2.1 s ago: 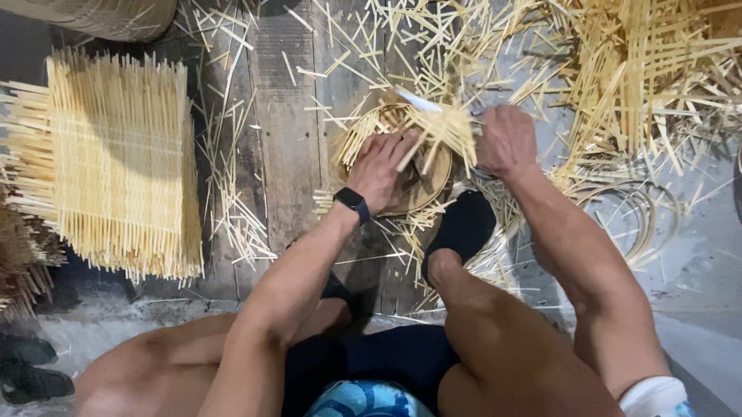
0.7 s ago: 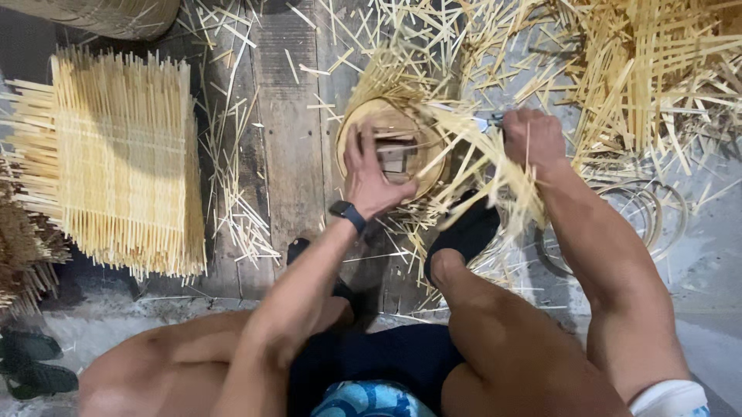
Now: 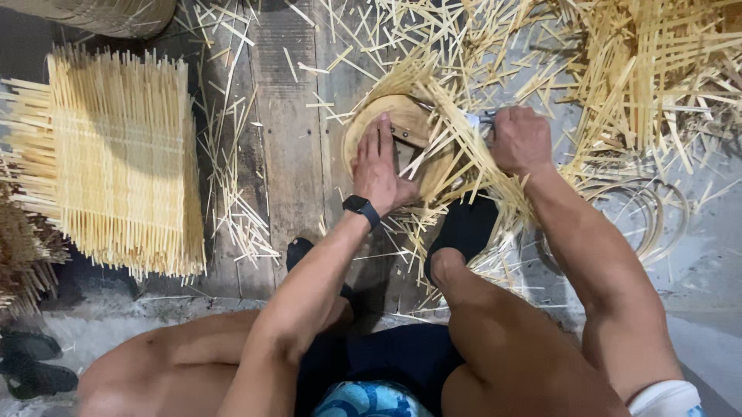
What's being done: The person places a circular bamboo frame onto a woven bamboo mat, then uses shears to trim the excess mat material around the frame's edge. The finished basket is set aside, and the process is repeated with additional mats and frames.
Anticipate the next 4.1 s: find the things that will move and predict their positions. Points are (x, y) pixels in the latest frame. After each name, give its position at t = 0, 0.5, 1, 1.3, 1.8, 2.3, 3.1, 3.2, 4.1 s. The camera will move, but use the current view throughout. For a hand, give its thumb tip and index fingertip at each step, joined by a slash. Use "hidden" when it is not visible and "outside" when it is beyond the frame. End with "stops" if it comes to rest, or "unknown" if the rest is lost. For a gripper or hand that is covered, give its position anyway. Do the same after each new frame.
large metal shears: (480, 119) (489, 121) (469, 115) (493, 106) (564, 194) (616, 85) (590, 94) stops
round wooden mold with handle: (400, 151) (399, 151) (395, 151) (403, 148) (394, 116) (410, 143) (420, 156) (418, 158) (412, 145)
round woven bamboo basket: (399, 151) (398, 151) (395, 153) (401, 151) (392, 118) (406, 143) (418, 155) (415, 157) (413, 145)
left hand: (413, 181)/(381, 110) (387, 189)/(411, 120) (423, 189)/(422, 128) (420, 192)/(429, 134) (431, 125)/(383, 75) (406, 119)/(375, 96) (428, 105)/(421, 97) (413, 98)/(408, 90) (379, 178)/(388, 178)
right hand: (496, 130)/(508, 123) (500, 132)/(515, 124) (492, 119)/(505, 119) (507, 125)/(520, 122) (546, 210)/(564, 217) (583, 119)/(604, 116) (464, 146)/(467, 150) (460, 151)/(463, 153) (451, 178)/(444, 184)

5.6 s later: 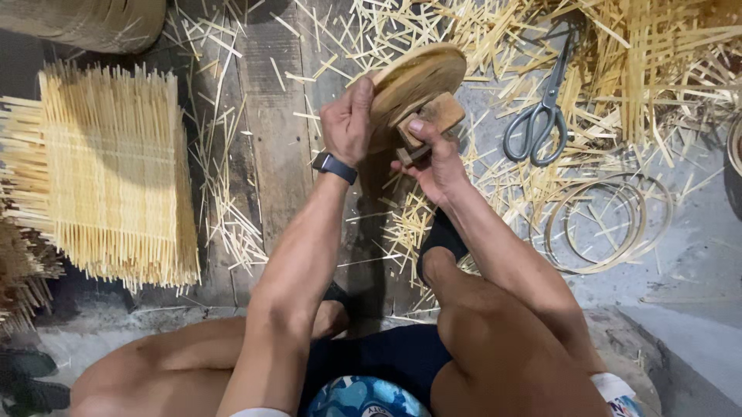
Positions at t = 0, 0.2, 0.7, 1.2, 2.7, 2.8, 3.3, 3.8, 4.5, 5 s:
round wooden mold with handle: (423, 107) (433, 130) (510, 135) (510, 138) (507, 131) (510, 133) (509, 134) (382, 142) (375, 129) (375, 129)
round woven bamboo basket: (408, 83) (381, 98) (356, 132) (362, 128) outside outside outside outside stops
woven bamboo mat: (114, 174) (114, 174) (114, 174) (114, 174) (114, 174) (114, 174) (114, 174) (114, 174) (112, 181) (124, 185)
left hand: (365, 88)/(374, 79) (325, 76)/(332, 80) (302, 140)/(300, 138) (313, 150)/(305, 149) outside outside outside (337, 125)/(345, 123) (158, 175)/(159, 167) (186, 180)/(183, 169)
right hand: (417, 126)/(408, 123) (455, 140)/(436, 129) (493, 147)/(566, 109) (490, 152)/(559, 110) (489, 158)/(553, 108) (490, 159)/(554, 109) (494, 150)/(569, 102) (428, 145)/(421, 146) (447, 165)/(440, 176) (454, 162)/(444, 166)

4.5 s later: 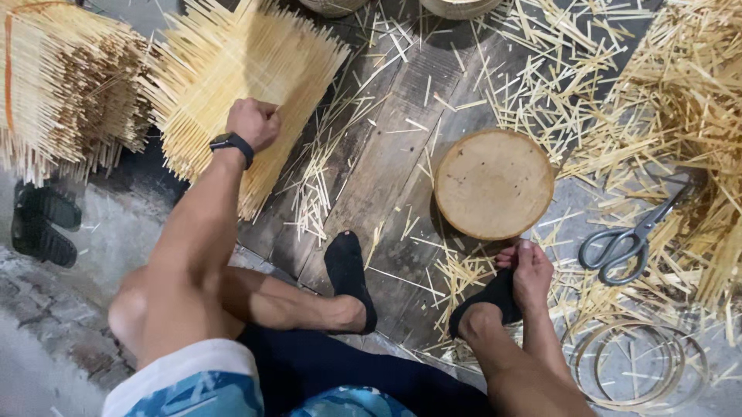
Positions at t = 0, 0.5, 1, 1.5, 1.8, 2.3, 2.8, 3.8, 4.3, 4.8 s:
woven bamboo mat: (243, 98) (263, 108) (484, 180) (502, 187) (504, 187) (508, 180) (519, 179) (508, 188) stops
thin bamboo ring frame: (626, 364) (626, 364) (626, 364) (626, 364) (626, 364) (626, 364) (678, 378) (551, 264) (508, 188) (502, 180)
left hand: (278, 115)/(281, 108) (306, 133)/(309, 122) (454, 247)/(484, 240) (455, 208)/(457, 160) (443, 195)/(480, 162) (467, 238)/(509, 204) (474, 246)/(514, 204) (508, 161)/(486, 187) (460, 158)/(459, 148) (454, 156)/(448, 146)
right hand: (527, 241)/(513, 247) (534, 242)/(520, 241) (580, 235)/(549, 224) (552, 233)/(556, 219) (553, 233)/(558, 218) (575, 237)/(579, 232) (632, 382)/(632, 380) outside/(708, 335) (576, 216)/(582, 212) (564, 203)/(572, 200)

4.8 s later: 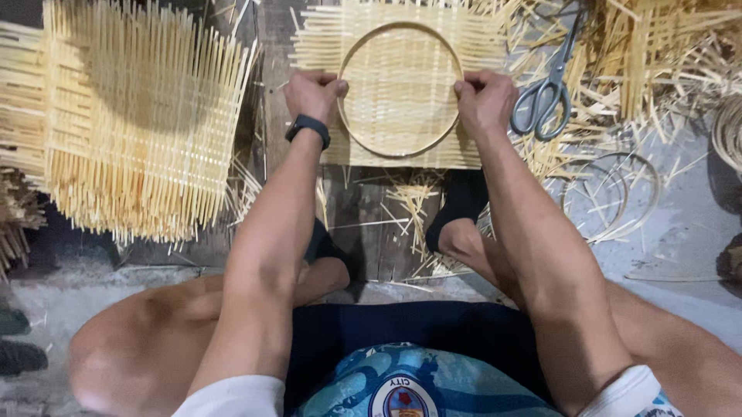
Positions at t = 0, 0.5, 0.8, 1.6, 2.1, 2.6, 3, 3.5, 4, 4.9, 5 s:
large metal shears: (553, 81) (553, 81) (553, 81) (553, 81) (553, 81) (553, 81) (553, 81) (553, 81) (553, 81) (537, 110) (532, 124)
woven bamboo mat: (400, 87) (400, 87) (400, 87) (413, 84) (410, 85) (400, 88) (397, 99) (401, 97) (400, 104) (375, 120) (374, 118)
thin bamboo ring frame: (400, 89) (400, 94) (401, 95) (413, 93) (410, 95) (401, 99) (395, 108) (399, 108) (397, 110) hidden hidden
left hand: (341, 85)/(332, 78) (341, 92)/(335, 88) (339, 92)/(332, 90) (400, 21)/(397, 15) (394, 28)/(391, 26) (393, 22)/(394, 16) (393, 22)/(380, 44) (392, 22)/(379, 49) (399, 33)/(376, 49) (382, 147)/(348, 87) (397, 146)/(349, 79)
right hand: (461, 83)/(466, 77) (460, 87)/(466, 82) (459, 86)/(465, 80) (390, 157)/(379, 90) (392, 151)/(377, 96) (414, 44)/(415, 23) (422, 32)/(422, 36) (437, 32)/(433, 66) (505, 23)/(486, 29) (513, 138)/(538, 131) (516, 145)/(518, 148)

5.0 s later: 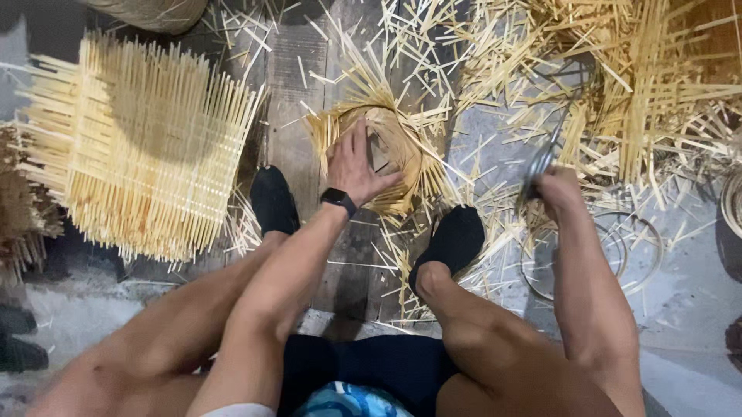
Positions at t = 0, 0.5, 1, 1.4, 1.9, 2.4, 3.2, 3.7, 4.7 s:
large metal shears: (545, 160) (475, 183) (498, 165) (489, 182) (481, 168) (472, 147) (473, 146) (465, 147) (473, 152)
round wooden mold with handle: (378, 151) (385, 155) (385, 156) (388, 157) (401, 158) (404, 160) (400, 160) (395, 166) (394, 166)
woven bamboo mat: (378, 151) (385, 153) (386, 156) (389, 157) (399, 156) (405, 157) (398, 159) (393, 163) (394, 165)
left hand: (400, 177)/(357, 112) (402, 187)/(372, 118) (410, 191)/(391, 136) (411, 188)/(401, 138) (421, 192)/(419, 138) (409, 200)/(428, 153) (425, 185)/(409, 141) (399, 201)/(413, 162) (411, 200)/(405, 137)
right hand: (527, 179)/(531, 182) (446, 194)/(453, 196) (465, 184)/(465, 192) (474, 190)/(483, 198) (487, 178)/(502, 174) (479, 168)/(506, 155) (480, 162)/(503, 146) (471, 163)/(499, 155) (484, 167)/(501, 170)

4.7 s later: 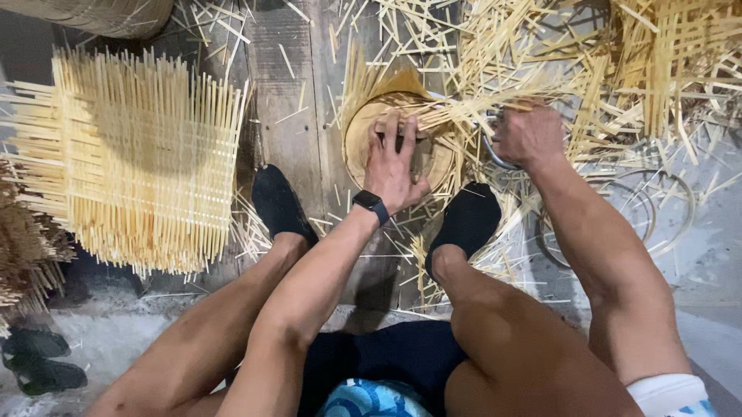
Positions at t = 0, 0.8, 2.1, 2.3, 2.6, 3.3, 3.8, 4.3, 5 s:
large metal shears: (485, 120) (478, 122) (569, 77) (590, 64) (586, 71) stops
round wooden mold with handle: (400, 147) (391, 144) (400, 147) (400, 147) (418, 154) (406, 153) (412, 134) (434, 137) (497, 136)
woven bamboo mat: (400, 146) (391, 144) (399, 145) (400, 147) (414, 153) (408, 153) (412, 134) (418, 114) (372, 116)
thin bamboo ring frame: (400, 148) (391, 144) (399, 145) (400, 147) (414, 153) (408, 153) (412, 134) (420, 116) (372, 116)
left hand: (423, 181)/(408, 115) (434, 158)/(392, 108) (418, 158)/(429, 125) (393, 97)/(381, 86) (424, 99)/(404, 96) (363, 140)/(355, 138) (379, 173)/(386, 169) (383, 167)/(381, 137) (318, 81)/(325, 97)
right hand: (499, 135)/(518, 135) (490, 140)/(507, 120) (542, 92)/(572, 85) (562, 112)/(607, 83) (458, 146)/(461, 149) (456, 164)/(452, 164) (451, 165)/(448, 169) (445, 156)/(473, 124) (524, 158)/(510, 143)

